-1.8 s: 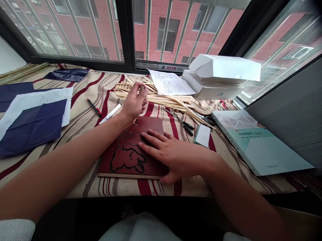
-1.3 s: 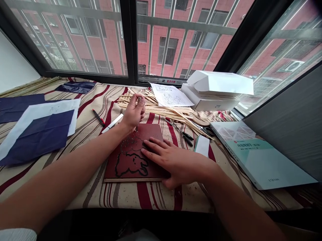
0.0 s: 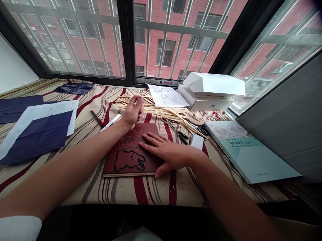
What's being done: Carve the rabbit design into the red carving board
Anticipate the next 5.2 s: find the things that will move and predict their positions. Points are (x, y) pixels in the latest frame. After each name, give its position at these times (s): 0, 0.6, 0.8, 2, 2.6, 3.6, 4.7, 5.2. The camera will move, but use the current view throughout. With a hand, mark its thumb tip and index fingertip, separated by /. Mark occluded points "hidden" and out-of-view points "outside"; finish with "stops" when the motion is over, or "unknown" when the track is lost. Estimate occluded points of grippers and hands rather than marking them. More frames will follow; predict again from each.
wood-handled carving knife: (136, 114) (137, 110) (130, 105) (135, 115) (131, 113) (138, 116) (134, 118) (137, 118)
left hand: (145, 97)/(140, 102) (146, 97)/(140, 102) (136, 94)/(132, 101) (144, 97)/(141, 103) (136, 95)/(134, 101) (146, 93)/(139, 109) (141, 91)/(139, 109) (148, 94)/(141, 109)

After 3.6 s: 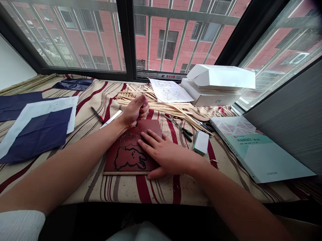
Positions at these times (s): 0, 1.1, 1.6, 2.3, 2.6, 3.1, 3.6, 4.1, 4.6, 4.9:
wood-handled carving knife: (139, 112) (135, 114) (138, 114) (141, 114) (141, 115) (138, 115) (138, 115) (139, 114) (140, 112) (132, 112)
left hand: (147, 87)/(141, 105) (142, 85)/(140, 105) (149, 89)/(142, 105) (152, 90)/(144, 106) (153, 91)/(144, 107) (143, 86)/(139, 105) (140, 87)/(137, 104) (150, 88)/(143, 107) (145, 82)/(142, 103) (137, 81)/(134, 103)
right hand: (146, 179)/(137, 141) (146, 178)/(137, 140) (145, 179)/(137, 140) (145, 181)/(136, 140) (146, 180)/(137, 140) (147, 183)/(137, 141) (147, 183)/(137, 141) (147, 183)/(137, 141) (147, 180)/(137, 141) (138, 174)/(133, 142)

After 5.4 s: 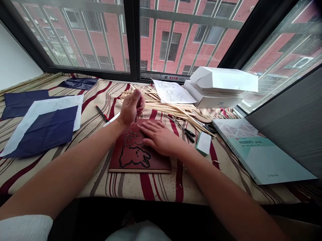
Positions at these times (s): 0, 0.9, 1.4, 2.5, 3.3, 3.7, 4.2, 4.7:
wood-handled carving knife: (137, 112) (141, 115) (142, 115) stops
left hand: (141, 82)/(141, 105) (148, 85)/(144, 103) (149, 86)/(145, 105) (147, 85)/(143, 104) (155, 88)/(146, 107) (145, 87)/(144, 104) (147, 84)/(143, 103) (156, 88)/(146, 109)
right hand: (143, 141)/(142, 127) (153, 151)/(161, 148) (159, 176)/(163, 157) (159, 177)/(157, 156) (161, 178)/(161, 158) stops

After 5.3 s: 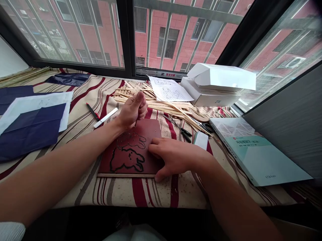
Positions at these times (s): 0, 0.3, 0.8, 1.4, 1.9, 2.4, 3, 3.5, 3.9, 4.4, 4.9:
wood-handled carving knife: (137, 115) (135, 115) (138, 119) (133, 113) (134, 115) (138, 115) (141, 120) (133, 112) (137, 115) stops
left hand: (149, 86)/(141, 108) (143, 81)/(138, 104) (155, 88)/(143, 110) (126, 70)/(129, 100) (141, 80)/(137, 107) (149, 80)/(142, 102) (152, 87)/(144, 109) (136, 76)/(135, 101) (149, 85)/(141, 106) (151, 83)/(143, 106) (143, 80)/(139, 101)

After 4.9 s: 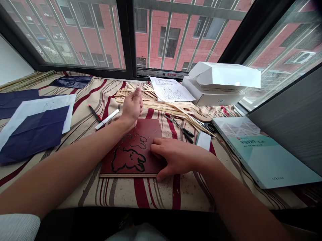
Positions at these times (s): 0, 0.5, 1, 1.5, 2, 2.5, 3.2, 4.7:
wood-handled carving knife: (137, 115) (139, 115) (138, 115) (140, 119) (142, 122) (137, 115) (138, 119) (138, 115)
left hand: (143, 81)/(140, 101) (149, 83)/(142, 105) (145, 82)/(138, 106) (135, 83)/(135, 104) (138, 81)/(138, 109) (145, 81)/(139, 107) (148, 88)/(141, 108) (153, 83)/(144, 108)

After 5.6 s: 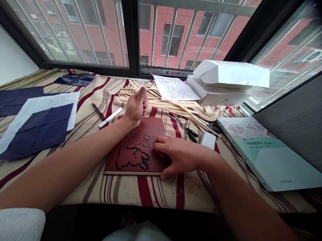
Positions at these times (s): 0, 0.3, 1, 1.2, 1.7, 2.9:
wood-handled carving knife: (140, 114) (139, 113) (142, 113) (142, 114) (141, 114) (138, 104)
left hand: (149, 81)/(144, 102) (146, 78)/(141, 102) (153, 80)/(144, 102) (151, 80)/(145, 102) (153, 81)/(143, 105) (125, 93)/(138, 92)
right hand: (161, 180)/(163, 160) (161, 180)/(163, 160) (160, 179)/(163, 160) (161, 180)/(163, 160) (161, 180)/(162, 160) (124, 101)/(128, 98)

